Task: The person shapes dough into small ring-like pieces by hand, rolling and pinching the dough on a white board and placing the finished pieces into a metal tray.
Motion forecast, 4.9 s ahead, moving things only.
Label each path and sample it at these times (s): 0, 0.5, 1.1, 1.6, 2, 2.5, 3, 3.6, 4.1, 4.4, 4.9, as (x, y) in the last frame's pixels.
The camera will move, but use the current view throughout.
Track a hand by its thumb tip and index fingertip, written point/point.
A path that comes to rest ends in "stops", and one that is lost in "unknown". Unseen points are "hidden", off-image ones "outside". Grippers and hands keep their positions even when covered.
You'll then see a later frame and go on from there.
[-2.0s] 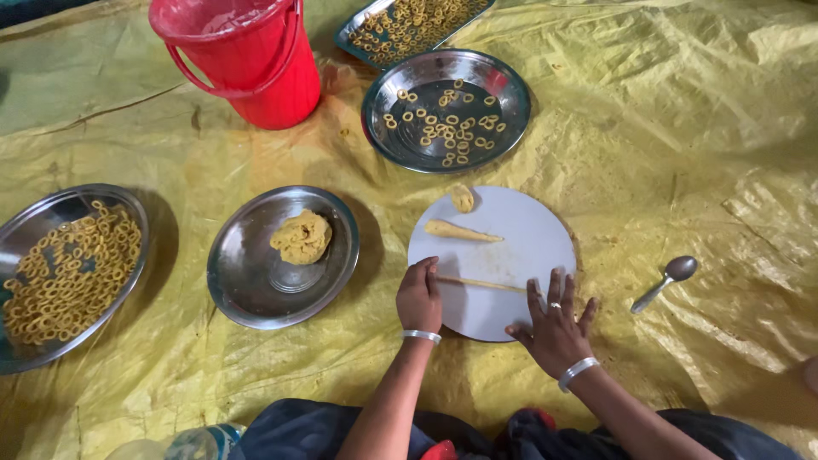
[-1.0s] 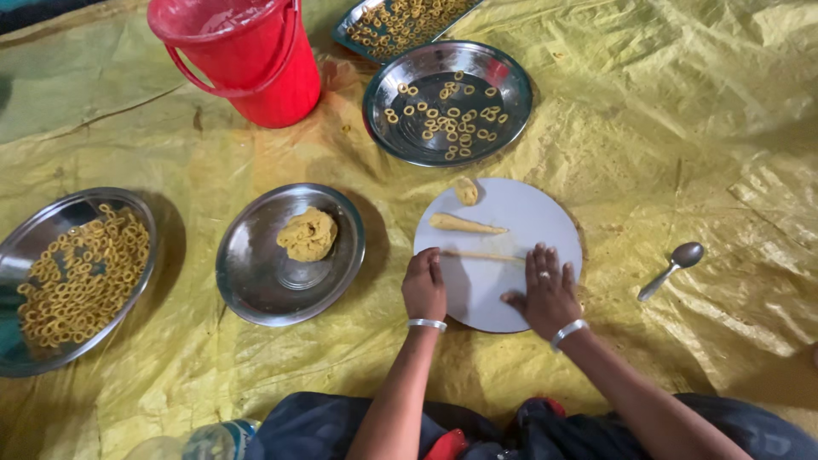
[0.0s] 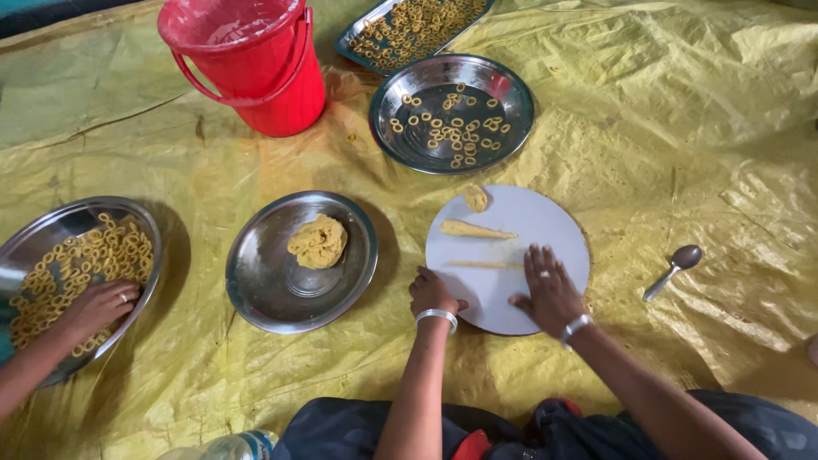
thin yellow dough rope: (502, 266) (505, 277) (499, 263) (501, 264) (499, 268) (500, 272) (494, 278) (496, 268) (496, 264) (495, 280) (493, 269)
left hand: (468, 307)/(417, 267) (444, 280)/(441, 276) (440, 290)/(435, 284) (445, 298)/(436, 288) (436, 287)/(436, 283) (449, 301)/(436, 286) stops
right hand: (508, 299)/(530, 251) (484, 332)/(503, 276) (472, 291)/(493, 251) (464, 292)/(484, 251) (466, 299)/(484, 259) (478, 306)/(505, 262) (498, 314)/(531, 274) (498, 291)/(524, 254) (526, 294)/(555, 260) (521, 310)/(547, 274) (514, 296)/(538, 263)

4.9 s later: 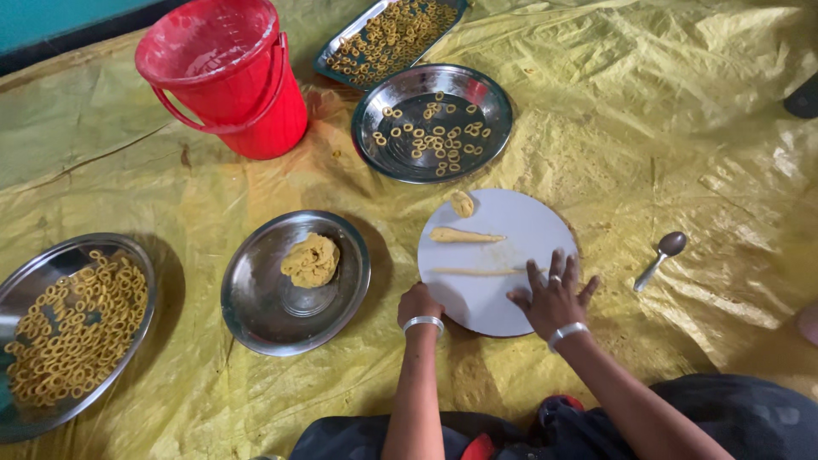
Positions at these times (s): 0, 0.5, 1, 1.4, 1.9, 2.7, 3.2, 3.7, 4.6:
left hand: (443, 308)/(428, 294) (438, 306)/(428, 292) (442, 308)/(428, 293) (440, 306)/(427, 292) (454, 314)/(443, 327) (483, 287)/(485, 281) (501, 274)/(497, 253) (498, 281)/(491, 261) (500, 297)/(504, 286)
right hand: (510, 298)/(532, 262) (490, 308)/(511, 266) (482, 302)/(510, 260) (481, 310)/(505, 266) (571, 282)/(572, 268) (525, 299)/(526, 293) (530, 277)/(534, 272) (518, 286)/(519, 270) (516, 291)/(516, 276)

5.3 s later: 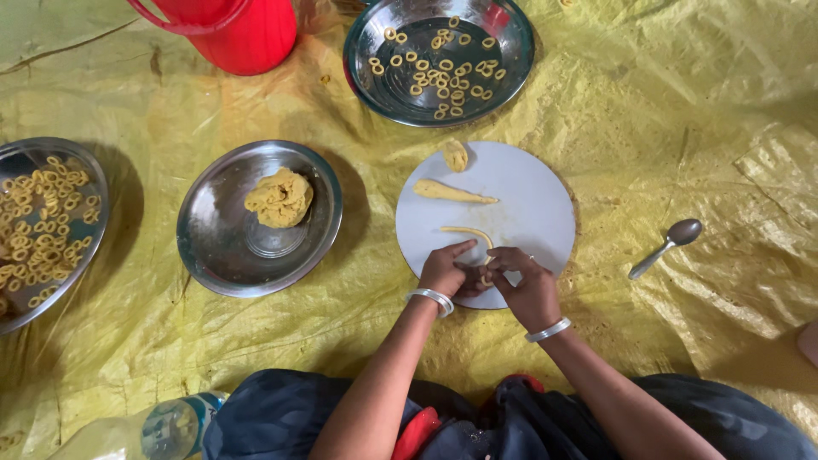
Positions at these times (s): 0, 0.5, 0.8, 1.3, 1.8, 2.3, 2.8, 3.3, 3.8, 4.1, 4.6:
thin yellow dough rope: (483, 235) (479, 237) (477, 238) (480, 245) (480, 245) (480, 245) (480, 245) (484, 245) (482, 246) (482, 243) (462, 254)
small dough ring: (486, 280) (485, 284) (483, 286) (479, 299) (476, 313) (480, 275) (468, 170) hidden hidden hidden hidden
left hand: (480, 270)/(476, 241) (476, 278)/(478, 245) (477, 276)/(477, 251) (474, 273)/(474, 257) (480, 296)/(483, 293) (471, 268)/(472, 256) (448, 162)/(461, 165) (451, 267)/(460, 259) (476, 276)/(488, 280) (472, 274)/(484, 287) (468, 264)/(477, 264)
right hand: (490, 275)/(492, 255) (492, 272)/(484, 266) (506, 260)/(497, 254) (523, 242)/(520, 228) (516, 251)/(514, 237) (501, 265)/(493, 255) (523, 262)/(509, 245) (508, 285)/(495, 281) (499, 278)/(496, 274) (501, 275)/(491, 266) (491, 261)/(490, 249)

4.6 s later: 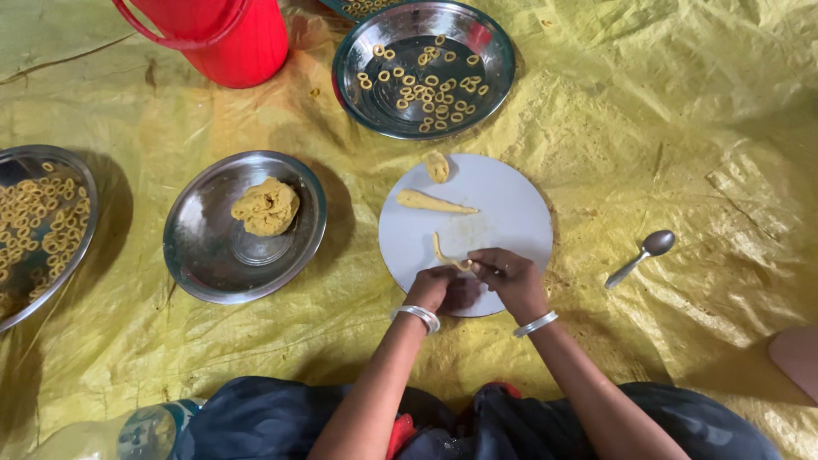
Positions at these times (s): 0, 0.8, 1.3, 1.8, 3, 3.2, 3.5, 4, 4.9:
thin yellow dough rope: (447, 261) (474, 252) (466, 256) (464, 254) (465, 240) (463, 240) (458, 248) (456, 250) (454, 259)
left hand: (454, 271)/(463, 271) (434, 254)/(433, 244) (417, 253)/(404, 226) (417, 278)/(390, 228) (403, 272)/(393, 226) (395, 262)/(377, 226) (397, 262)/(391, 252) (388, 254)/(392, 260) (388, 267)/(391, 257)
right hand: (475, 268)/(474, 256) (511, 254)/(516, 246) (453, 310)/(474, 253) (447, 303)/(474, 254) (422, 273)/(449, 229) (416, 280)/(447, 230) (409, 288)/(428, 243) (408, 284)/(426, 243) (412, 290)/(408, 253)

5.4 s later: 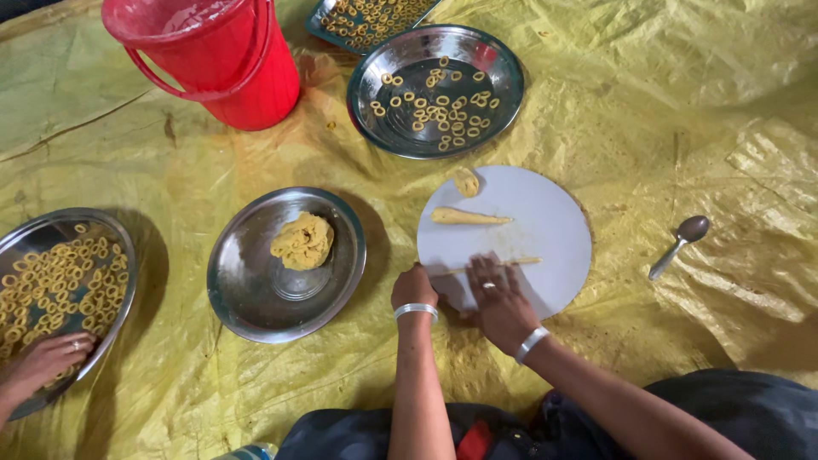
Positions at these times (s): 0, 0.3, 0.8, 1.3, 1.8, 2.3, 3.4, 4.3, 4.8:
left hand: (428, 288)/(421, 275) (424, 279)/(422, 272) (426, 281)/(422, 271) (426, 280)/(421, 269) (439, 292)/(419, 274) (443, 297)/(423, 278) (440, 296)/(421, 278) (417, 281)/(420, 275) (408, 261)/(393, 247)
right hand: (469, 318)/(473, 266) (454, 297)/(478, 247) (463, 289)/(490, 244) (466, 292)/(492, 244) (466, 283)/(492, 238) (501, 278)/(527, 237) (518, 280)/(540, 236) (459, 332)/(462, 274) (423, 344)/(440, 281)

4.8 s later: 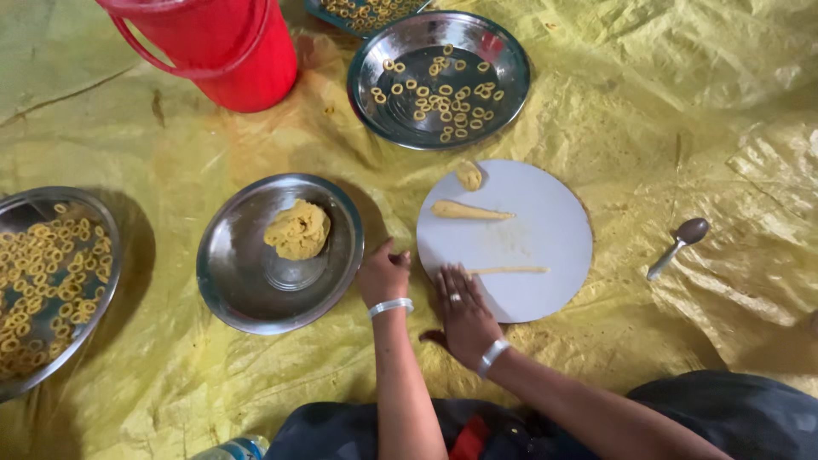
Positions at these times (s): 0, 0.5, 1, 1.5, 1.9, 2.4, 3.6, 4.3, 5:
thin yellow dough rope: (489, 270) (489, 265) (486, 263) (483, 256) (484, 268) (486, 269) (492, 262) (491, 250) (493, 259)
right hand: (423, 338)/(442, 274) (422, 325)/(438, 265) (427, 335)/(441, 271) (421, 311)/(436, 258) (424, 331)/(443, 267) (448, 330)/(461, 273) (427, 315)/(439, 263) (432, 288)/(456, 240) (466, 310)/(485, 260)

